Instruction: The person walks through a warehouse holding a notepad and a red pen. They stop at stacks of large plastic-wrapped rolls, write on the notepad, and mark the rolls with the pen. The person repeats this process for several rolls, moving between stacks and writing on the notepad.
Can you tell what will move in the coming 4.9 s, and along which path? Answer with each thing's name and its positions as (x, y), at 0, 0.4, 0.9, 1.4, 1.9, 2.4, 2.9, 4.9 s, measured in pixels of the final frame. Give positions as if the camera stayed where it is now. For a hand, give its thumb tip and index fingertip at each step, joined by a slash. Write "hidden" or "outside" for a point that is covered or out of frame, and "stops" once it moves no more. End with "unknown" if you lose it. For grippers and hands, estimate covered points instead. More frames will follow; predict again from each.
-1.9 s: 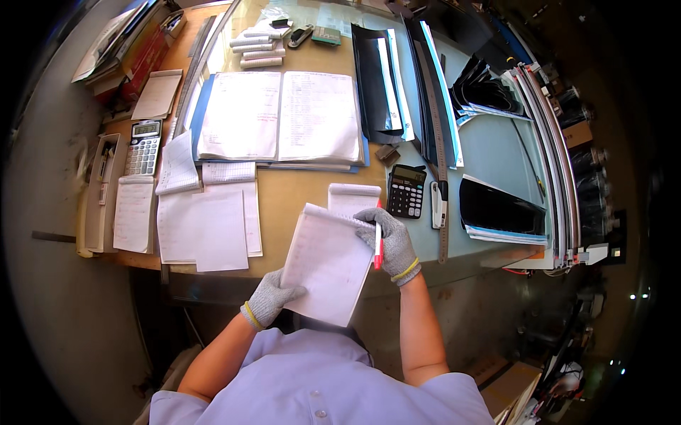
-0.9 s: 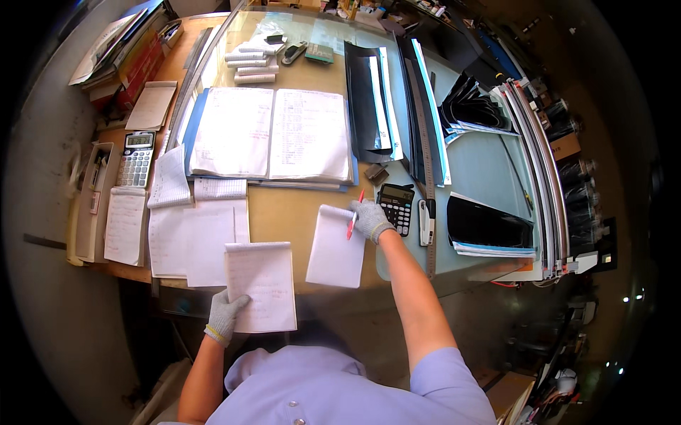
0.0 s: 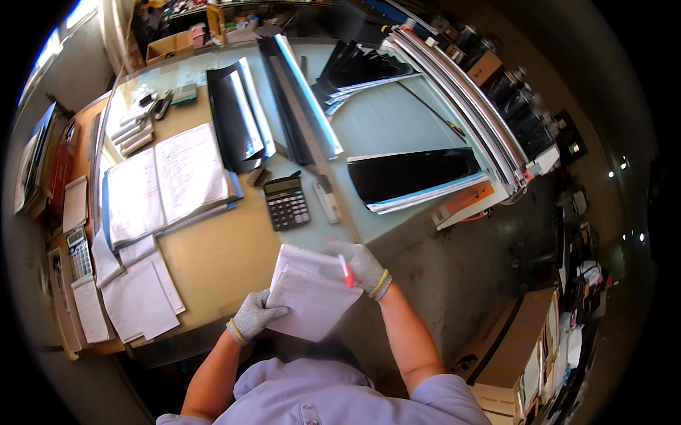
spiral notepad with red handwriting: (312, 302) (443, 263) (525, 250) (551, 242) (562, 220) (556, 193) (494, 157) (452, 51)
white notepad with folded-over pages: (315, 266) (444, 227) (528, 236) (553, 235) (561, 213) (555, 186) hidden (449, 49)
red and white pen: (344, 267) (471, 267) (534, 268) (557, 258) (566, 232) (561, 201) (541, 175) hidden
left hand: (288, 311)/(289, 300) (432, 264)/(427, 264) (531, 232)/(522, 231) (551, 236)/(551, 235) (562, 213)/(558, 214) (555, 191)/(553, 192) (497, 164)/(495, 164) (453, 51)/(451, 51)
right hand: (323, 266)/(323, 257) (465, 258)/(456, 252) (530, 255)/(528, 252) (556, 249)/(554, 249) (564, 226)/(563, 225) (559, 196)/(558, 196) (539, 171)/(538, 172) (467, 59)/(466, 59)

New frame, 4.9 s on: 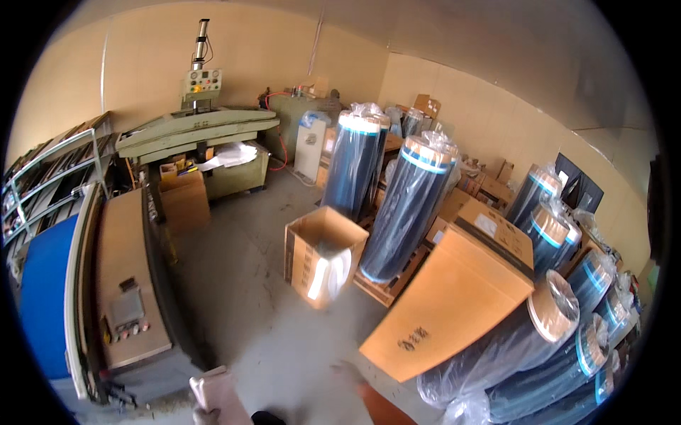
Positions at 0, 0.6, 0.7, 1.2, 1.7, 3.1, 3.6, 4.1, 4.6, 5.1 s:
spiral notepad with red handwriting: (221, 398) (237, 237) (239, 225) (233, 190) (271, 170) (300, 163) (310, 148) (311, 141) (309, 147) (314, 146)
white notepad with folded-over pages: (208, 382) (235, 223) (237, 211) (230, 183) (274, 163) (308, 160) hidden hidden hidden hidden
red and white pen: hidden hidden (313, 237) (313, 175) (333, 159) (352, 125) (336, 121) (339, 119) (330, 134) (338, 154)
left hand: (212, 409)/(212, 411) (232, 240)/(231, 237) (235, 227)/(235, 226) (227, 190)/(226, 191) (268, 169)/(268, 170) (296, 160)/(299, 163) (306, 144)/(310, 147) (310, 139)/(313, 144) stops
right hand: (330, 370)/(328, 367) (304, 246)/(306, 247) (311, 237)/(315, 237) (309, 176)/(316, 174) (331, 160)/(334, 158) (352, 125)/(352, 125) (330, 123)/(334, 122) (332, 122)/(336, 121) (326, 130)/(332, 129) (337, 150)/(343, 152)

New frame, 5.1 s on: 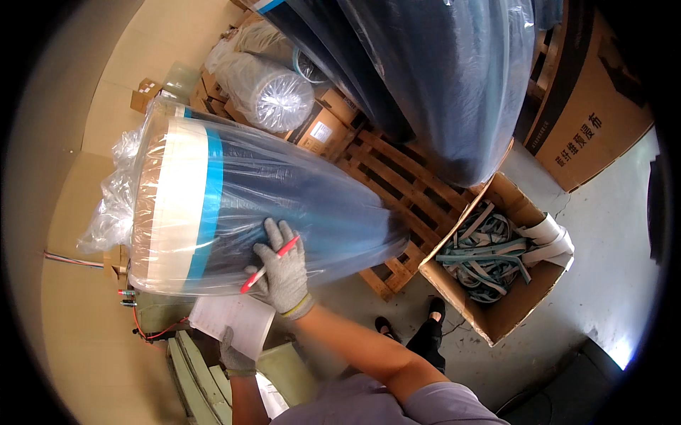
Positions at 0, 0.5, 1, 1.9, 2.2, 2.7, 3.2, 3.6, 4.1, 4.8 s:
spiral notepad with red handwriting: (231, 322) (238, 327) (241, 352) (236, 359) (243, 357) (249, 360) (288, 400) outside outside hidden
white notepad with folded-over pages: hidden hidden (203, 322) (209, 342) (214, 337) (220, 326) (271, 357) outside outside hidden
red and white pen: (269, 265) (285, 245) (146, 237) (163, 235) (177, 200) (150, 248) outside outside hidden hidden
left hand: (226, 328)/(235, 317) (234, 338)/(234, 319) (235, 366)/(239, 349) (233, 372)/(232, 358) (241, 372)/(238, 357) (244, 372)/(246, 352) (291, 395)/(298, 385) outside outside unknown
right hand: (251, 269)/(258, 247) (267, 245)/(278, 225) (136, 233)/(134, 226) (147, 220)/(148, 202) (155, 192)/(146, 158) (136, 238)/(130, 215) (288, 423)/(293, 417) outside unknown

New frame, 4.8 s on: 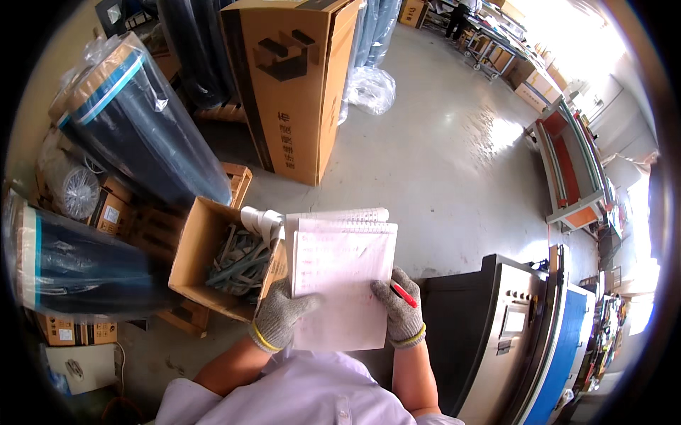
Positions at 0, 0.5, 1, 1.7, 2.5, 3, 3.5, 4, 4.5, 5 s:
spiral notepad with red handwriting: (343, 285) (378, 186) (387, 135) (350, 112) (408, 54) (387, 48) (372, 42) (383, 43) (386, 46) (374, 61)
white notepad with folded-over pages: (336, 217) (371, 131) (365, 96) (312, 88) (390, 39) (366, 33) (352, 26) (363, 27) (366, 31) (355, 50)
red and white pen: (401, 292) (431, 199) (427, 131) (380, 96) (429, 55) (412, 38) (358, 27) (358, 13) (347, 32) (346, 59)
left hand: (319, 299)/(323, 282) (350, 174)/(351, 173) (367, 132)/(365, 135) (336, 120)/(331, 120) (401, 57)/(395, 55) (386, 45)/(376, 46) (377, 35)/(363, 40) (389, 35)/(375, 40) (391, 37)/(379, 43) (377, 52)/(366, 61)
right hand: (376, 284)/(371, 274) (409, 186)/(402, 182) (411, 128)/(402, 126) (364, 98)/(357, 96) (420, 50)/(415, 50) (405, 34)/(402, 36) (353, 25)/(354, 22) (359, 12)/(356, 7) (345, 29)/(343, 29) (344, 56)/(344, 56)

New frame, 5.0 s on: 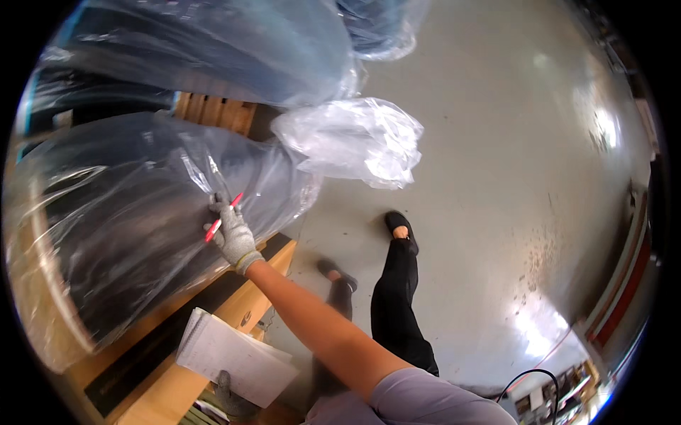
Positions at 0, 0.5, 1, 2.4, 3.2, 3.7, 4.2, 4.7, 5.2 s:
spiral notepad with red handwriting: (236, 359) (245, 336) (241, 371) (268, 390) (294, 394) (342, 395) (369, 386) (388, 369) (386, 350)
white notepad with folded-over pages: (190, 333) (209, 306) (197, 348) (241, 381) (268, 386) (318, 398) (348, 388) (377, 372) (378, 352)
red and white pen: (222, 218) (276, 232) hidden hidden hidden hidden hidden hidden hidden
black roll with white tape in a clear plastic bag: (154, 218) (154, 218) (154, 218) (143, 200) (176, 204) (166, 202) (198, 148) (230, 75) (224, 74)
left hand: (224, 376)/(222, 354) (233, 349)/(227, 331) (238, 386)/(238, 372) (265, 399)/(267, 388) (293, 404)/(295, 393) (342, 408)/(345, 395) (371, 398)/(372, 385) (390, 381)/(394, 368) (389, 364)/(393, 349)
right hand: (209, 226)/(215, 205) (263, 237)/(274, 230) unknown

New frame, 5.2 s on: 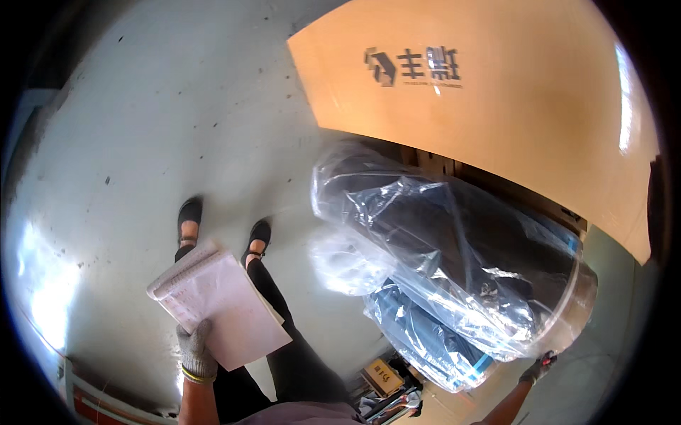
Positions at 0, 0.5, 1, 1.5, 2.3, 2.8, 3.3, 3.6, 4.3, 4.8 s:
spiral notepad with red handwriting: (221, 308) (204, 294) (265, 332) (274, 334) (222, 297) (225, 284) (205, 286) (206, 285) (199, 286) (209, 332)
white notepad with folded-over pages: (183, 266) (163, 223) (234, 238) (251, 248) (176, 229) (180, 238) (161, 256) (163, 258) (148, 250) (146, 279)
red and white pen: (548, 360) (533, 366) (560, 345) (541, 373) (416, 220) (478, 255) (540, 266) (543, 267) (526, 232) (552, 317)
black roll with white tape in a clear plastic bag: (458, 250) (465, 252) (503, 278) (496, 284) (464, 274) (455, 260) (459, 257) (462, 254) (459, 259) (500, 295)
left hand: (205, 323)/(203, 302) (182, 310)/(184, 283) (239, 354)/(231, 314) (260, 358)/(246, 315) (196, 316)/(193, 286) (210, 302)/(203, 280) (191, 306)/(184, 286) (192, 305)/(184, 288) (181, 310)/(174, 286) (190, 359)/(177, 318)
right hand: (548, 353)/(554, 352) (532, 357)/(540, 353) (564, 334)/(569, 337) (545, 360)/(548, 361) (410, 220)/(419, 205) (479, 256)/(480, 247) (545, 261)/(546, 253) (551, 255)/(553, 251) (535, 220)/(541, 218) (547, 305)/(560, 306)

